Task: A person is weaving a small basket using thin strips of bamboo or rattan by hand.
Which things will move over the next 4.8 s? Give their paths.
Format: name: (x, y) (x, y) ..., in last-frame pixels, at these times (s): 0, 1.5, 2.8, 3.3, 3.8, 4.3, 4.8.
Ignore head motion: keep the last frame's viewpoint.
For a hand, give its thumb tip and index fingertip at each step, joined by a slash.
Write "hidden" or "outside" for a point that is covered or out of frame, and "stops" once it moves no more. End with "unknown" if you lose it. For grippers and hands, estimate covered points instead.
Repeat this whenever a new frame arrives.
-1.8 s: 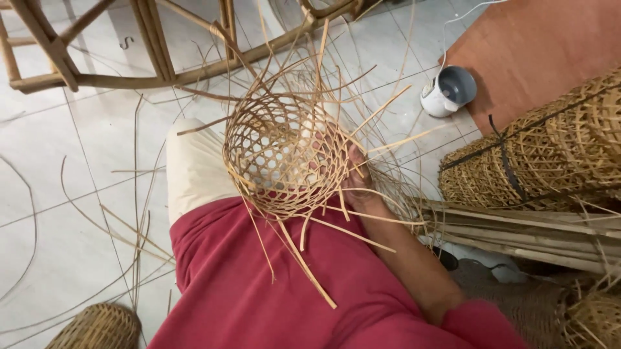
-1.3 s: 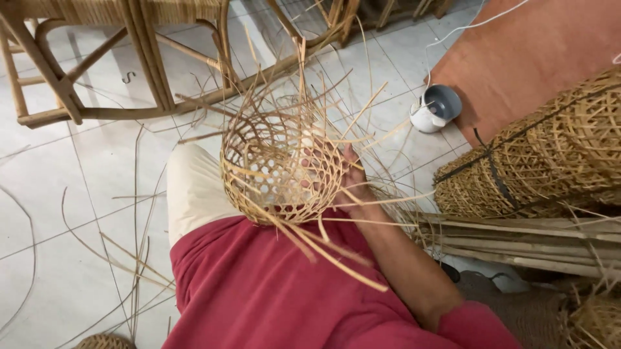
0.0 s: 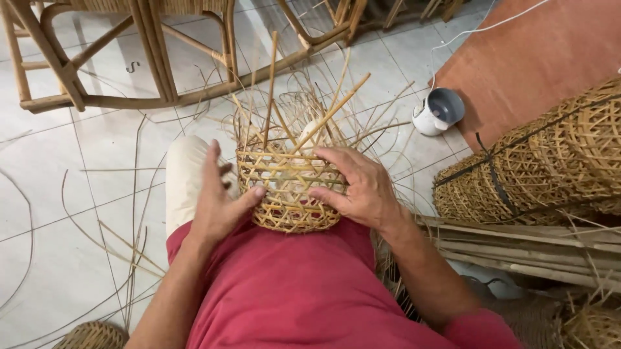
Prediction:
left hand: (267, 188)/(220, 142) (290, 310)/(304, 252) (274, 189)/(267, 164) (282, 179)/(270, 156) (286, 176)/(266, 158) (268, 188)/(240, 161) (271, 183)/(243, 154)
right hand: (309, 190)/(314, 149) (307, 193)/(303, 153) (317, 181)/(318, 147) (310, 183)/(311, 159) (305, 174)/(311, 159) (308, 185)/(320, 150) (305, 183)/(314, 159)

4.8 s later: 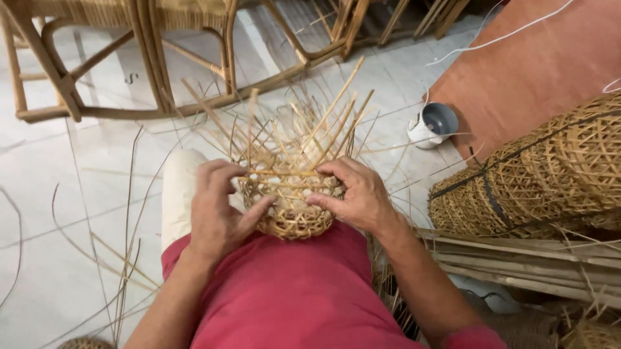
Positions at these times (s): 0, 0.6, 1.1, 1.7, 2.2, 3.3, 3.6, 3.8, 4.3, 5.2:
small unfinished woven basket: (289, 196) (293, 202) (290, 198) (300, 194) (299, 202) (296, 198) (302, 195) (301, 195) (303, 200) (240, 134)
left hand: (274, 197)/(248, 169) (289, 200)/(280, 173) (278, 204)/(264, 174) (274, 195)/(241, 158) (288, 200)/(280, 168) (280, 204)/(260, 173) (277, 193)/(250, 160) (288, 194)/(268, 160) (297, 198)/(286, 177) (215, 161)/(190, 142)
right hand: (307, 198)/(316, 174) (301, 195)/(310, 177) (319, 193)/(332, 164) (319, 197)/(331, 158) (313, 198)/(323, 170) (321, 195)/(332, 162) (320, 195)/(330, 168) (314, 198)/(324, 171) (315, 195)/(324, 179) (610, 316)/(527, 310)

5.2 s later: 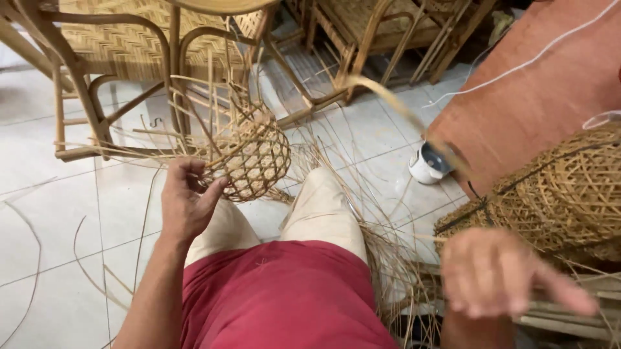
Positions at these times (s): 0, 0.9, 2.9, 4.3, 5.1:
small unfinished woven basket: (246, 158) (338, 225) (330, 210) (312, 214) (310, 212)
left hand: (223, 182)/(202, 165) (309, 223)/(299, 192) unknown
right hand: (571, 311)/(497, 306) (361, 218)/(378, 168) (342, 202)/(367, 166) (322, 216)/(347, 170) (320, 214)/(344, 161)

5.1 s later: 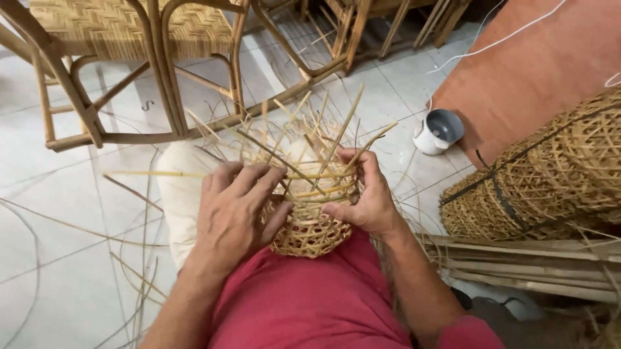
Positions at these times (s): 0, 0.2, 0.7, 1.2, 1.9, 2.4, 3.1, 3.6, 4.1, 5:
small unfinished woven basket: (309, 209) (307, 209) (306, 211) (303, 211) (309, 198) (314, 212) (317, 212) (314, 212) (319, 211) (321, 210)
left hand: (290, 197)/(287, 164) (292, 200)/(293, 163) (282, 204)/(285, 171) (283, 203)/(286, 166) (217, 177)/(203, 165) (302, 184)/(307, 178) (310, 198)/(312, 183) (324, 186)/(317, 185) (317, 187)/(323, 172) (311, 190)/(323, 185)
right hand: (320, 210)/(344, 150) (323, 211)/(350, 152) (354, 186)/(376, 158) (314, 203)/(317, 174) (347, 190)/(343, 161) (342, 200)/(337, 183) (337, 187)/(336, 186) (334, 184)/(339, 187) (337, 178)/(340, 185) (337, 171)/(341, 188)

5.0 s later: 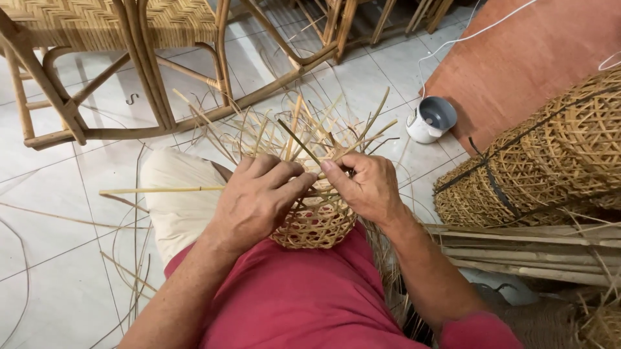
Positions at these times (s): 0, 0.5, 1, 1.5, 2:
left hand: (301, 184)/(313, 177) (284, 183)/(307, 175) (288, 189)/(306, 179) (293, 188)/(309, 184) (300, 197)/(309, 187)
right hand: (327, 163)/(332, 180) (329, 172)/(322, 168) (354, 168)/(348, 154) (325, 183)/(316, 163) (322, 180)/(309, 171)

